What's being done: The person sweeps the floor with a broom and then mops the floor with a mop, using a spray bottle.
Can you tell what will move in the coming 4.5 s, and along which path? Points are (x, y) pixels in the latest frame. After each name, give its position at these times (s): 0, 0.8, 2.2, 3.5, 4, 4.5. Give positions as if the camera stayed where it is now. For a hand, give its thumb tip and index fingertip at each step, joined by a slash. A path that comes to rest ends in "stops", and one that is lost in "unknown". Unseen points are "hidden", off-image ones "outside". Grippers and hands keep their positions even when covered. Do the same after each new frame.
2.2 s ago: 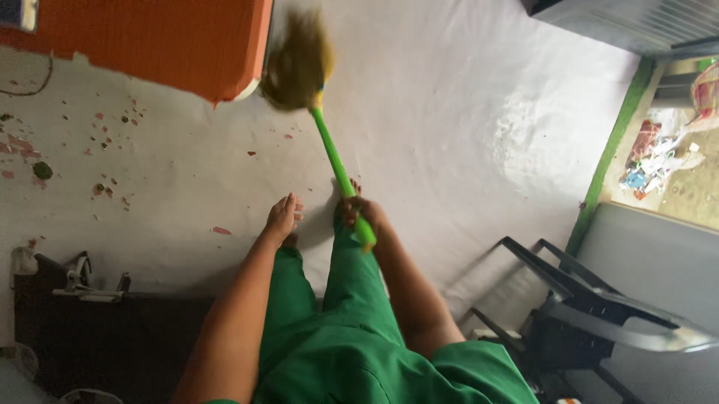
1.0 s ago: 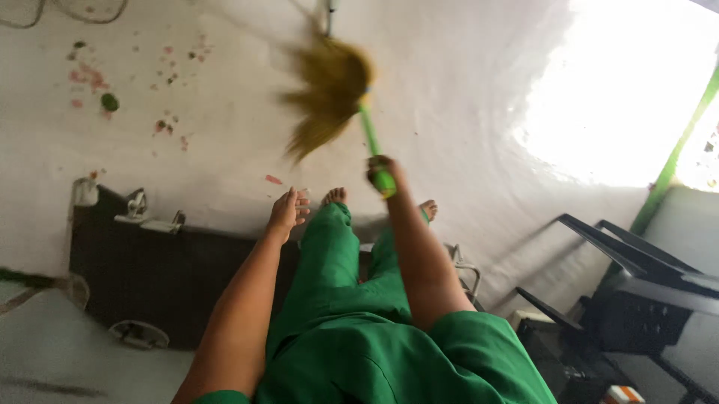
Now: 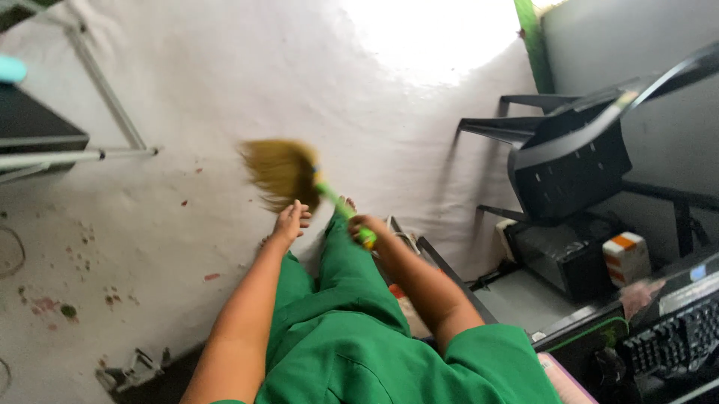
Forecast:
green-handled grass broom: (321, 186) (465, 99) (452, 73) outside outside outside
left hand: (295, 201)/(305, 207) (349, 147)/(345, 160) (370, 106)/(365, 118) (416, 39)/(413, 60) outside outside
right hand: (346, 219)/(346, 218) (424, 223)/(433, 218) (417, 106)/(413, 108) (527, 11)/(524, 21) outside outside

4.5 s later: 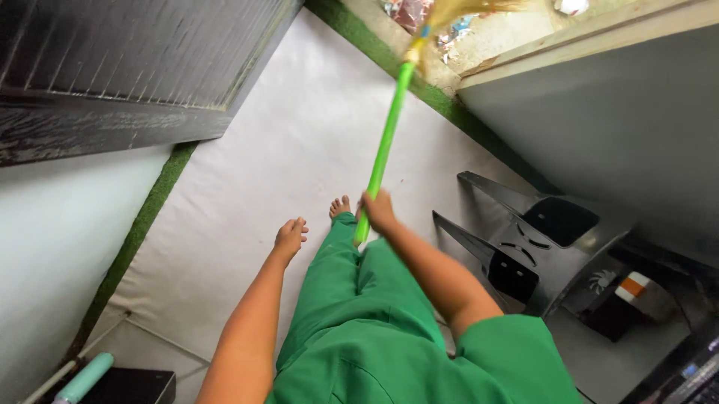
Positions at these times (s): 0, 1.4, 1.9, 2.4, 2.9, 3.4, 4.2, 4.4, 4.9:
green-handled grass broom: (408, 67) (465, 58) (283, 161) (348, 102) (451, 62) outside outside outside outside
left hand: (302, 218)/(306, 224) (347, 163)/(344, 163) (282, 213)/(284, 219) (287, 219)/(288, 226) (321, 189)/(317, 191) (367, 151)/(362, 155) outside outside outside
right hand: (362, 193)/(361, 204) (407, 197)/(412, 195) (311, 219)/(313, 225) (330, 234)/(333, 232) (403, 156)/(406, 161) (437, 139)/(436, 143) outside outside outside

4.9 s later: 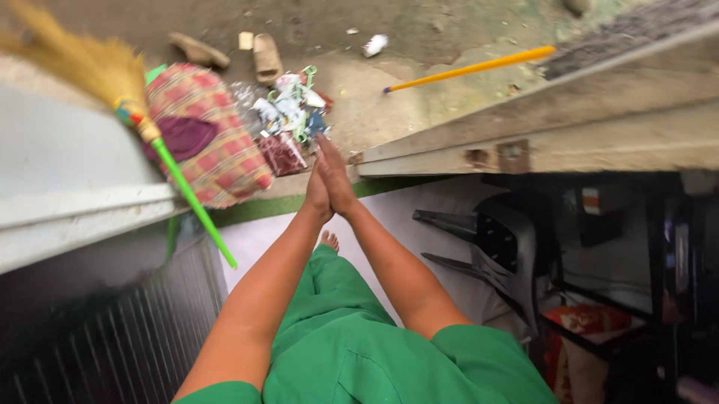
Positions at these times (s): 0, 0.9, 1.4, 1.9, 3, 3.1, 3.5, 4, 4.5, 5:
yellow-handled string mop: (472, 68) (472, 68) (518, 65) (416, 77) (392, 296) (384, 295) (402, 297) (458, 340) outside outside
pink spray bottle: hidden (710, 394) (710, 394) (710, 394) (710, 394) (710, 394) (710, 394) (710, 394) (710, 394) (697, 381)
left hand: (316, 157)/(330, 149) (478, 66)/(482, 66) (584, 50)/(576, 39) (489, 111)/(468, 80) outside outside outside outside outside/(680, 397) (696, 393)/outside
right hand: (320, 164)/(319, 139) (470, 56)/(503, 40) (542, 36)/(575, 53) (433, 89)/(423, 71) outside outside outside outside outside outside

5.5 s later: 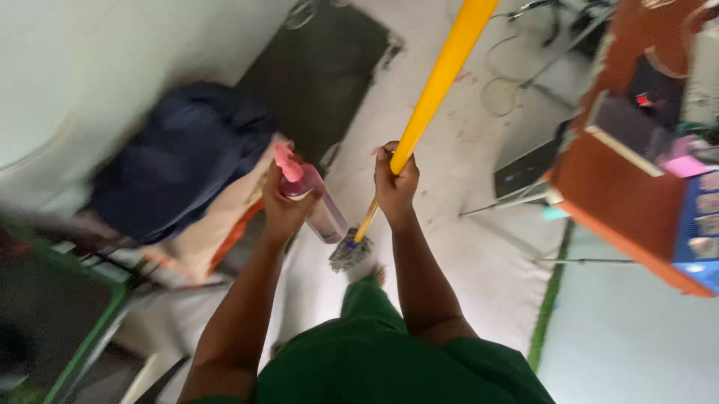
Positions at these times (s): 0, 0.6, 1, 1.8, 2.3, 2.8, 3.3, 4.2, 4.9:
yellow-handled string mop: (397, 166) (553, 24) outside outside outside outside outside outside outside
pink spray bottle: (313, 200) (444, 70) outside outside outside outside outside outside outside
left hand: (321, 187)/(292, 150) (464, 58)/(455, 24) outside outside outside outside outside outside outside
right hand: (380, 152)/(383, 151) (566, 4)/(561, 15) outside outside outside outside outside outside outside

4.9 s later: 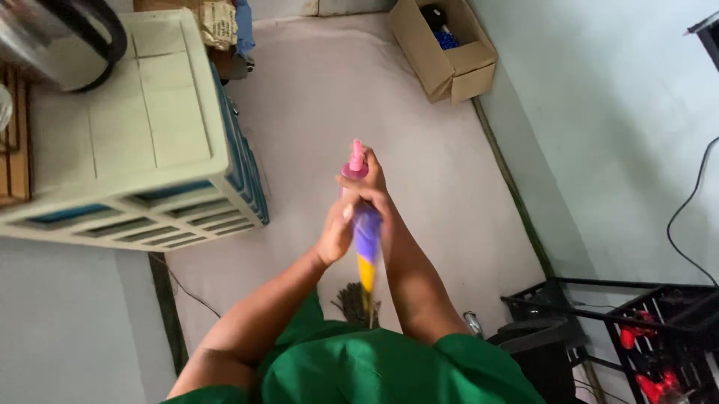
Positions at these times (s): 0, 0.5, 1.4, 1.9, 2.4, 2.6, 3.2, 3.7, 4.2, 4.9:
yellow-handled string mop: (367, 281) (331, 189) (337, 86) (353, 80) (350, 78) (339, 78) (323, 92) (319, 96) (316, 102) (350, 88)
pink spray bottle: (355, 174) (339, 133) (350, 43) (374, 30) (385, 34) (369, 36) (337, 41) (334, 39) (335, 118) (390, 84)
left hand: (354, 207)/(380, 208) (324, 129)/(333, 142) (334, 2)/(337, 6) outside outside outside (307, 2)/(309, 9) (303, 8)/(305, 16) (296, 16)/(299, 22) (350, 2)/(350, 14)
right hand: (345, 180)/(354, 155) (323, 120)/(332, 96) (335, 27)/(340, 13) (359, 11)/(366, 1) (370, 16)/(377, 10) (353, 22)/(356, 8) (317, 24)/(318, 15) (314, 23)/(316, 9) (311, 109)/(307, 100) (376, 66)/(384, 58)

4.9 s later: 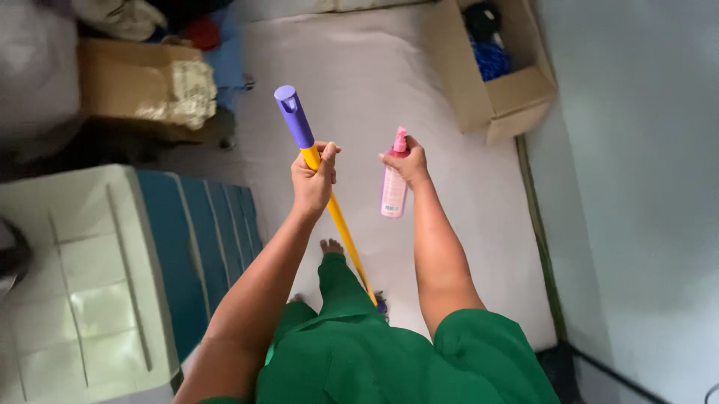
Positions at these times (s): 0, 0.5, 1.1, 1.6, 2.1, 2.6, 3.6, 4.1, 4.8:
yellow-handled string mop: (337, 215) (383, 242) (425, 293) (459, 306) (487, 327) (490, 345) (359, 292) (281, 323) (256, 345)
pink spray bottle: (395, 181) (419, 260) (446, 328) (493, 342) (486, 377) (488, 395) (410, 322) (354, 322) (313, 321)
left hand: (332, 146)/(335, 153) (401, 206)/(398, 208) (446, 291)/(445, 292) (477, 310)/(476, 311) (503, 332)/(504, 335) (507, 351)/(508, 354) (372, 290)/(378, 284) (291, 312)/(291, 308) (269, 340)/(271, 335)
right hand: (381, 158)/(393, 142) (412, 236)/(428, 220) (455, 307)/(469, 298) (508, 318)/(518, 313) (510, 362)/(513, 364) (514, 382)/(520, 389) (388, 306)/(396, 282) (327, 317)/(324, 290) (290, 300)/(298, 281)

